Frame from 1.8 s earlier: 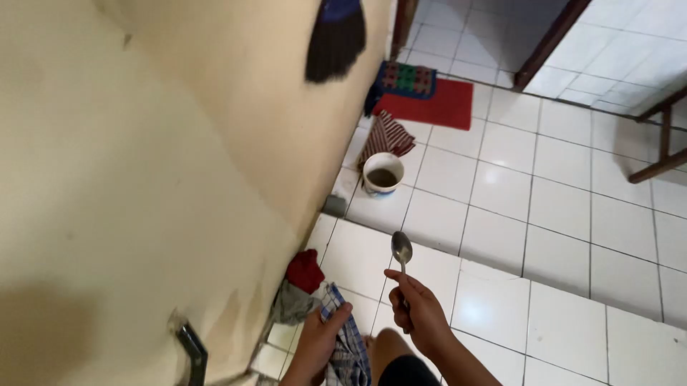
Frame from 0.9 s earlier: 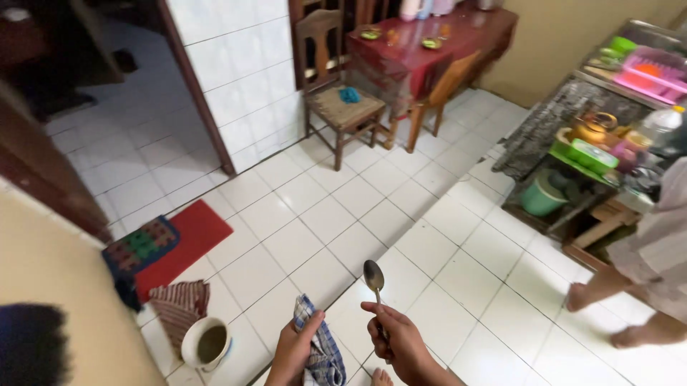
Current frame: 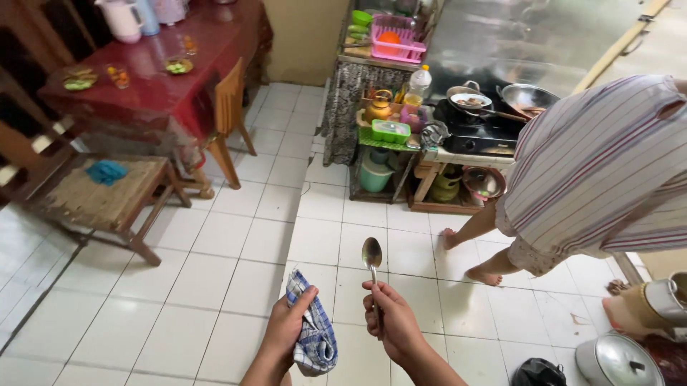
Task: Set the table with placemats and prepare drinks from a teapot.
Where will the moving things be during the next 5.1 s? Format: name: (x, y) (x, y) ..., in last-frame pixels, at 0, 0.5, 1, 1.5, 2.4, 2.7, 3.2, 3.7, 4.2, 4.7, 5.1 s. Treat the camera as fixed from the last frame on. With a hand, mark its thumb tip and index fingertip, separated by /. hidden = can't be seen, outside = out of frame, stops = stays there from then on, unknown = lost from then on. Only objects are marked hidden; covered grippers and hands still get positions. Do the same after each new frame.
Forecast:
metal spoon: (375, 279) (365, 176) (357, 109) (354, 73) (275, 23) (315, 43) (350, 57) (351, 38) (328, 9) (314, 3) outside
blue and white checked cloth: (312, 327) (308, 196) (307, 131) (313, 98) (257, 64) (273, 67) (304, 71) (311, 57) (295, 40) (289, 18) (297, 11)
left hand: (311, 289)/(316, 298) (318, 172)/(318, 183) (313, 113)/(314, 122) (319, 84)/(320, 92) (250, 46)/(252, 54) (270, 49)/(275, 59) (309, 54)/(314, 65) (317, 45)/(322, 53) (302, 30)/(306, 37) (296, 8)/(298, 17) (301, 4)/(303, 11)
right hand: (375, 286)/(364, 287) (367, 196)/(361, 193) (358, 129)/(355, 129) (355, 93)/(353, 95) (284, 42)/(279, 47) (322, 59)/(318, 63) (355, 77)/(352, 80) (353, 59)/(350, 62) (330, 30)/(327, 31) (318, 23)/(316, 25) (326, 10)/(323, 12)

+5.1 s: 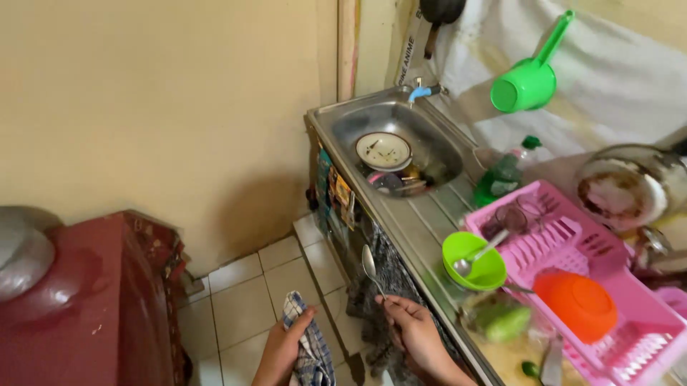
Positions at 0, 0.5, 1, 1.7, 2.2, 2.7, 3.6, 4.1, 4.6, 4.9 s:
metal spoon: (379, 286) (387, 186) (392, 169) (381, 157) (373, 136) (375, 121) hidden hidden hidden hidden
blue and white checked cloth: (309, 343) (324, 205) (331, 173) (312, 147) (317, 143) (345, 200) outside outside outside outside
left hand: (307, 312)/(314, 313) (336, 179)/(339, 188) (351, 157)/(349, 166) (328, 132)/(327, 140) (332, 129)/(330, 137) (373, 190)/(370, 195) outside outside outside outside
right hand: (391, 301)/(378, 299) (392, 216)/(385, 216) (397, 208)/(392, 206) (387, 172)/(389, 175) (379, 166)/(387, 170) (360, 211)/(358, 196) outside outside outside outside

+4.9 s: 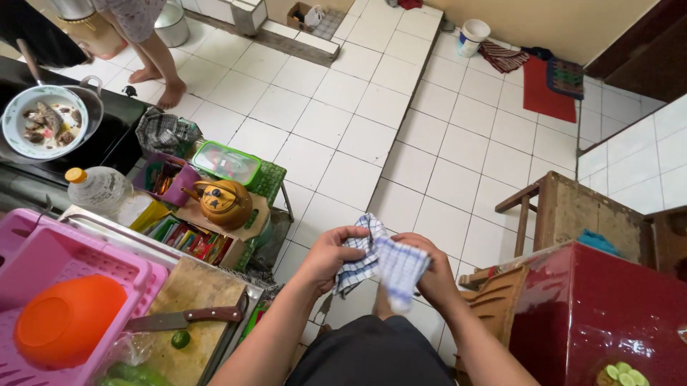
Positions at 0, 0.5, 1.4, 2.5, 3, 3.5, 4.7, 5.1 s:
blue and white checked cloth: (382, 261) (444, 152) (474, 90) (540, 100) (636, 197) (671, 228) outside (500, 173)
left hand: (363, 245)/(369, 236) (428, 159)/(419, 144) (456, 78)/(451, 101) (540, 51)/(543, 54) (658, 151)/(660, 154) outside outside (609, 194)/(603, 199)
right hand: (401, 268)/(398, 247) (450, 139)/(433, 147) (513, 87)/(507, 87) (568, 144)/(564, 145) (638, 249)/(641, 252) (680, 287)/(683, 295) (642, 226)/(646, 231) (408, 157)/(405, 162)

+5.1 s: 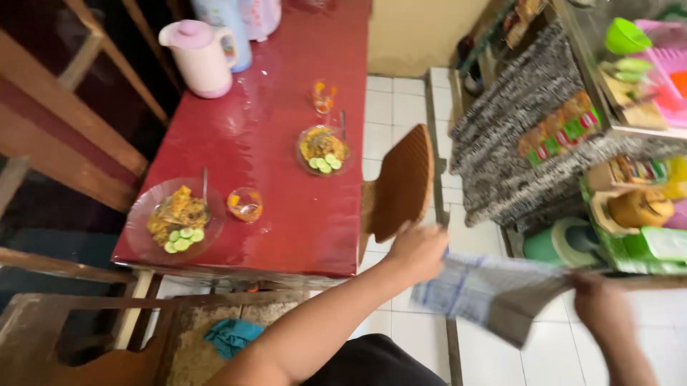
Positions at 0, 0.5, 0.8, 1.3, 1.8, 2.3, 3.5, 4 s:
blue and white checked cloth: (494, 292) outside (384, 310) (341, 271) (377, 176) (326, 206) (321, 210) (315, 185)
glass plate of fried rice with cucumber: (323, 150) (323, 150) (323, 150) (323, 150) (323, 150) (323, 150) (311, 147) (331, 124)
left hand: (432, 261)/(435, 254) (369, 356)/(367, 352) (336, 296)/(334, 293) (296, 255)/(292, 256) (357, 203)/(354, 202) (295, 237)/(297, 242) (292, 192)/(281, 196) (293, 153)/(283, 156)
right hand: (571, 291)/(564, 293) outside (433, 328)/(430, 321) (379, 224)/(374, 226) (393, 134)/(387, 134) (329, 154)/(327, 151) (338, 140)/(324, 134) (358, 112)/(345, 107)

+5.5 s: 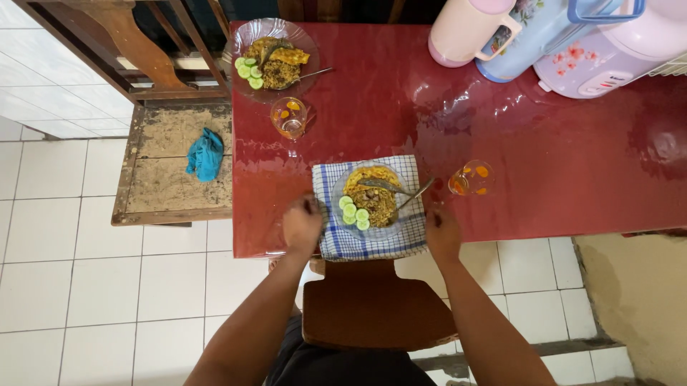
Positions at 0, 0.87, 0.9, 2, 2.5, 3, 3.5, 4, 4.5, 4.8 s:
blue and white checked cloth: (368, 209) (371, 206) (371, 206) (372, 202) (374, 206) (369, 231) hidden hidden hidden hidden
left hand: (317, 203)/(317, 197) (338, 231)/(319, 217) (339, 233)/(320, 220) (324, 161)/(320, 155) (320, 165)/(311, 157) (429, 289)/(431, 284) outside outside outside outside
right hand: (424, 216)/(425, 206) (416, 201)/(420, 201) (414, 202)/(418, 205) (419, 153)/(411, 145) (421, 157)/(415, 143) (493, 335)/(496, 323) outside outside outside outside

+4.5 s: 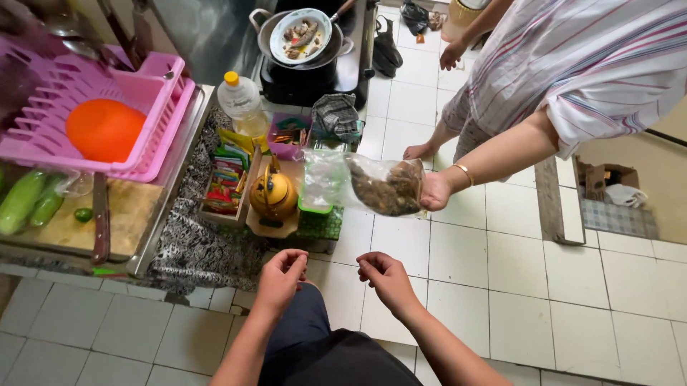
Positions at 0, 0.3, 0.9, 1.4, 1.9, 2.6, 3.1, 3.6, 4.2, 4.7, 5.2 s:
grey and black checked cloth: (336, 117) (336, 117) (336, 117) (332, 117) (335, 90) (399, 92) (531, 69) (597, 137) (558, 143) (574, 170) (503, 222)
left hand: (304, 256)/(307, 256) (301, 211)/(304, 213) (277, 175)/(281, 177) (282, 173)/(285, 175) (300, 156)/(301, 158) (397, 72)/(397, 65) (338, 25)/(346, 13) (433, 80)/(445, 71) (526, 45)/(539, 44) (526, 112)/(549, 111) (466, 208)/(446, 178)
right hand: (363, 262)/(358, 262) (338, 223)/(337, 226) (342, 149)/(342, 153) (338, 110)/(350, 110) (349, 89)/(347, 88) (444, 67)/(437, 57) (680, 62)/(680, 56) outside (638, 147)/(605, 141) (640, 120)/(615, 125) (561, 204)/(556, 191)

